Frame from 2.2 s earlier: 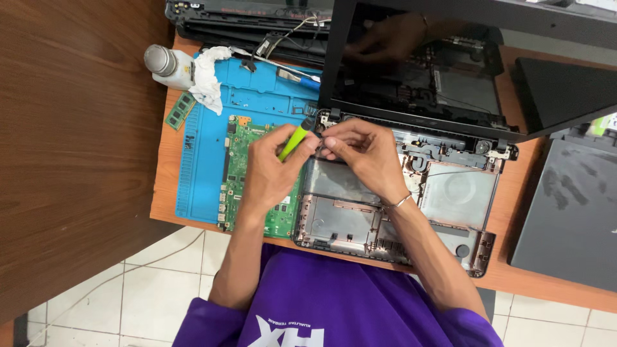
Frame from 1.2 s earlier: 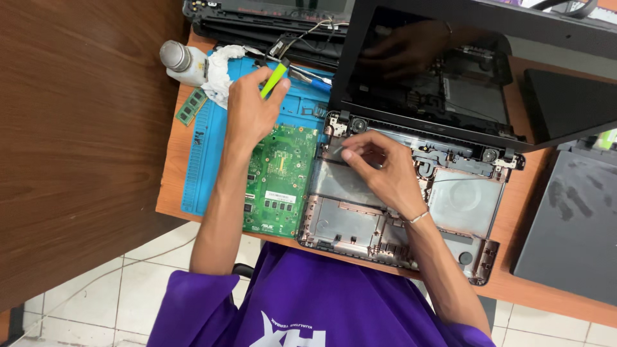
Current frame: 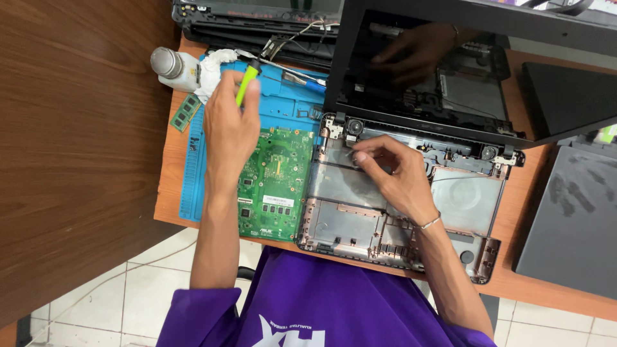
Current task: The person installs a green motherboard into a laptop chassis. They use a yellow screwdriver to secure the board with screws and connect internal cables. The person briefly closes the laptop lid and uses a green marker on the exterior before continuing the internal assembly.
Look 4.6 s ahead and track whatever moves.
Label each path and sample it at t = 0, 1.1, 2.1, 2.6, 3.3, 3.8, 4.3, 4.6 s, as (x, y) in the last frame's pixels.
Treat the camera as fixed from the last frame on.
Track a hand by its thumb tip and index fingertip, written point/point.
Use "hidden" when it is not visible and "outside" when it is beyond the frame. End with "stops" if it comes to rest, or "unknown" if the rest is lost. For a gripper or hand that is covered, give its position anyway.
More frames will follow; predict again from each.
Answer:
yellow-green screwdriver: (245, 87) (313, 135) hidden hidden hidden hidden hidden hidden
left hand: (257, 80)/(246, 86) (314, 136)/(307, 127) (340, 141)/(344, 135) (335, 143)/(337, 138) (338, 137)/(337, 135) (332, 142)/(328, 142) (331, 140)/(331, 138) (335, 138)/(336, 130)
right hand: (358, 156)/(356, 149) (351, 161)/(345, 137) (355, 166)/(350, 147) (354, 166)/(352, 149) (353, 164)/(346, 142) (352, 163)/(349, 147) stops

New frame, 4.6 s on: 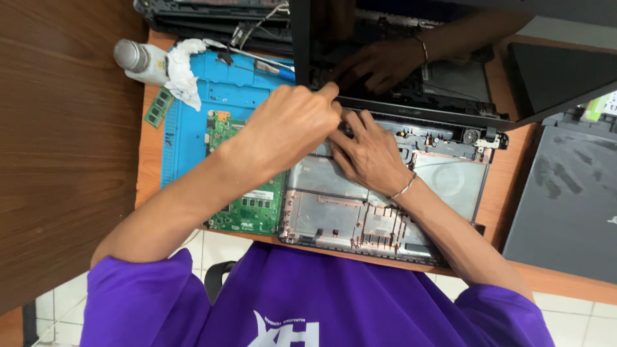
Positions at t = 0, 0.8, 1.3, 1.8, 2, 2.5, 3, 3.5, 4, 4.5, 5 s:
yellow-green screwdriver: hidden hidden hidden hidden hidden hidden hidden (219, 113) (184, 108) (186, 107) (183, 113)
left hand: (313, 122)/(314, 114) (308, 121)/(309, 114) (308, 126)/(313, 116) (309, 126)/(309, 122) (308, 124)/(310, 116) (313, 127)/(301, 118) (297, 123)/(285, 115) (222, 117)/(210, 113) (182, 113)/(175, 109) (184, 113)/(178, 106) (178, 119)/(171, 113)
right hand: (334, 150)/(331, 133) (335, 150)/(330, 131) (335, 150)/(331, 133) (335, 150)/(333, 134) (335, 149)/(330, 132) (333, 148)/(321, 121) (332, 147)/(318, 121) (330, 147)/(315, 119) (279, 140)/(262, 115) (251, 126)/(233, 92) (251, 123)/(236, 93)

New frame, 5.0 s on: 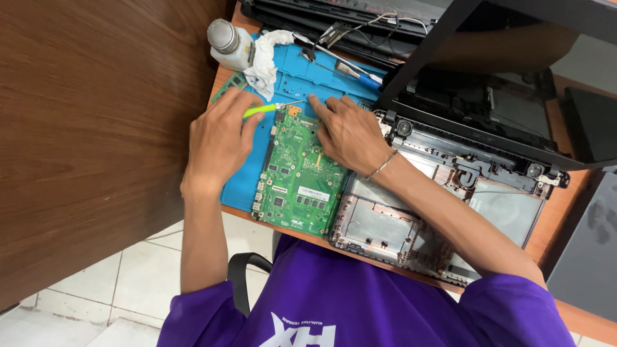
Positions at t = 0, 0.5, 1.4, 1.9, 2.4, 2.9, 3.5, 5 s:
yellow-green screwdriver: (268, 108) (320, 122) (372, 130) (376, 123) hidden hidden hidden (362, 126)
left hand: (262, 114)/(257, 106) (312, 123)/(308, 119) (368, 133)/(359, 128) (367, 135)/(375, 131) (374, 133)/(379, 126) (379, 126)/(382, 124) (384, 128)/(385, 128) (365, 131)/(352, 125)
right hand: (322, 127)/(313, 96) (383, 152)/(383, 138) (394, 159)/(391, 140) (393, 162)/(392, 140) (394, 163)/(393, 142) (393, 165)/(392, 145) (392, 164)/(393, 149) (391, 163)/(391, 142)

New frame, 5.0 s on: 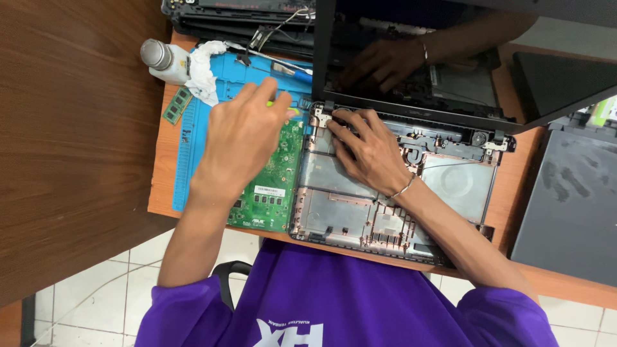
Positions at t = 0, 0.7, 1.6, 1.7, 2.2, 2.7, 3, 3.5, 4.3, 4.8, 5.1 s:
yellow-green screwdriver: (287, 110) (204, 104) (213, 109) (232, 113) (295, 111) (302, 111) (306, 108) hidden hidden hidden hidden
left hand: (292, 114)/(277, 110) (200, 107)/(193, 102) (210, 116)/(202, 115) (229, 120)/(223, 116) (285, 118)/(294, 109) (291, 119)/(301, 112) (304, 121)/(308, 115) (320, 113)/(320, 109) (325, 116)/(324, 115) (334, 116)/(335, 109) (330, 120)/(329, 115)
right hand: (336, 144)/(330, 123) (266, 130)/(256, 98) (288, 137)/(282, 117) (306, 137)/(302, 123) (339, 144)/(335, 119) (341, 144)/(335, 122) (341, 144)/(335, 122) (341, 145)/(337, 127) (341, 146)/(336, 127) (342, 149)/(341, 137) (342, 148)/(342, 134)

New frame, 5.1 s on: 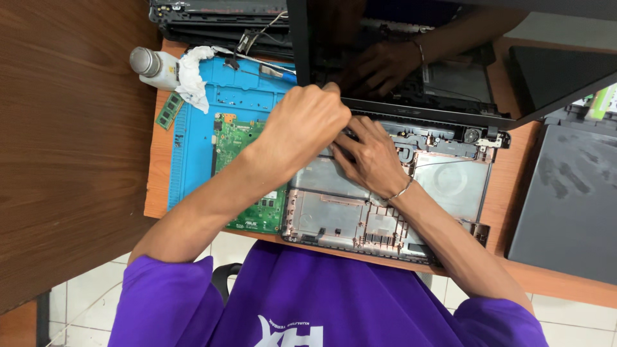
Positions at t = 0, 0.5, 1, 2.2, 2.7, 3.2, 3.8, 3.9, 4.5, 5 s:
yellow-green screwdriver: hidden hidden hidden hidden hidden hidden hidden hidden (273, 107) (212, 107)
left hand: (320, 123)/(319, 118) (314, 117)/(312, 112) (310, 114)/(311, 110) (303, 110)/(303, 110) (308, 114)/(311, 110) (304, 112)/(305, 108) (303, 116)/(300, 110) (307, 117)/(297, 114) (285, 119)/(270, 113) (208, 110)/(201, 108)
right hand: (335, 150)/(333, 136) (333, 148)/(331, 133) (335, 149)/(330, 131) (334, 148)/(327, 129) (334, 148)/(329, 130) (333, 148)/(327, 128) (333, 149)/(326, 130) (334, 149)/(326, 130) (329, 150)/(321, 130) (280, 136)/(269, 113)

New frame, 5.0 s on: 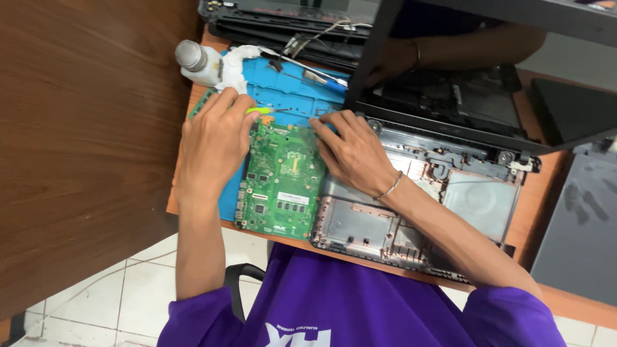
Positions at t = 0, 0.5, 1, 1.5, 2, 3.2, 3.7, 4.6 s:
yellow-green screwdriver: (261, 111) (249, 110) (245, 111) (245, 116) (305, 127) hidden hidden hidden
left hand: (258, 114)/(250, 110) (245, 113)/(237, 110) (241, 116)/(235, 114) (241, 121)/(233, 117) (303, 133)/(292, 130) (349, 125)/(350, 122) (353, 115)/(352, 115) (353, 115)/(354, 113)
right hand: (321, 145)/(314, 121) (290, 133)/(285, 108) (289, 131)/(279, 105) (298, 135)/(291, 111) (363, 151)/(359, 135) (372, 160)/(366, 136) stops

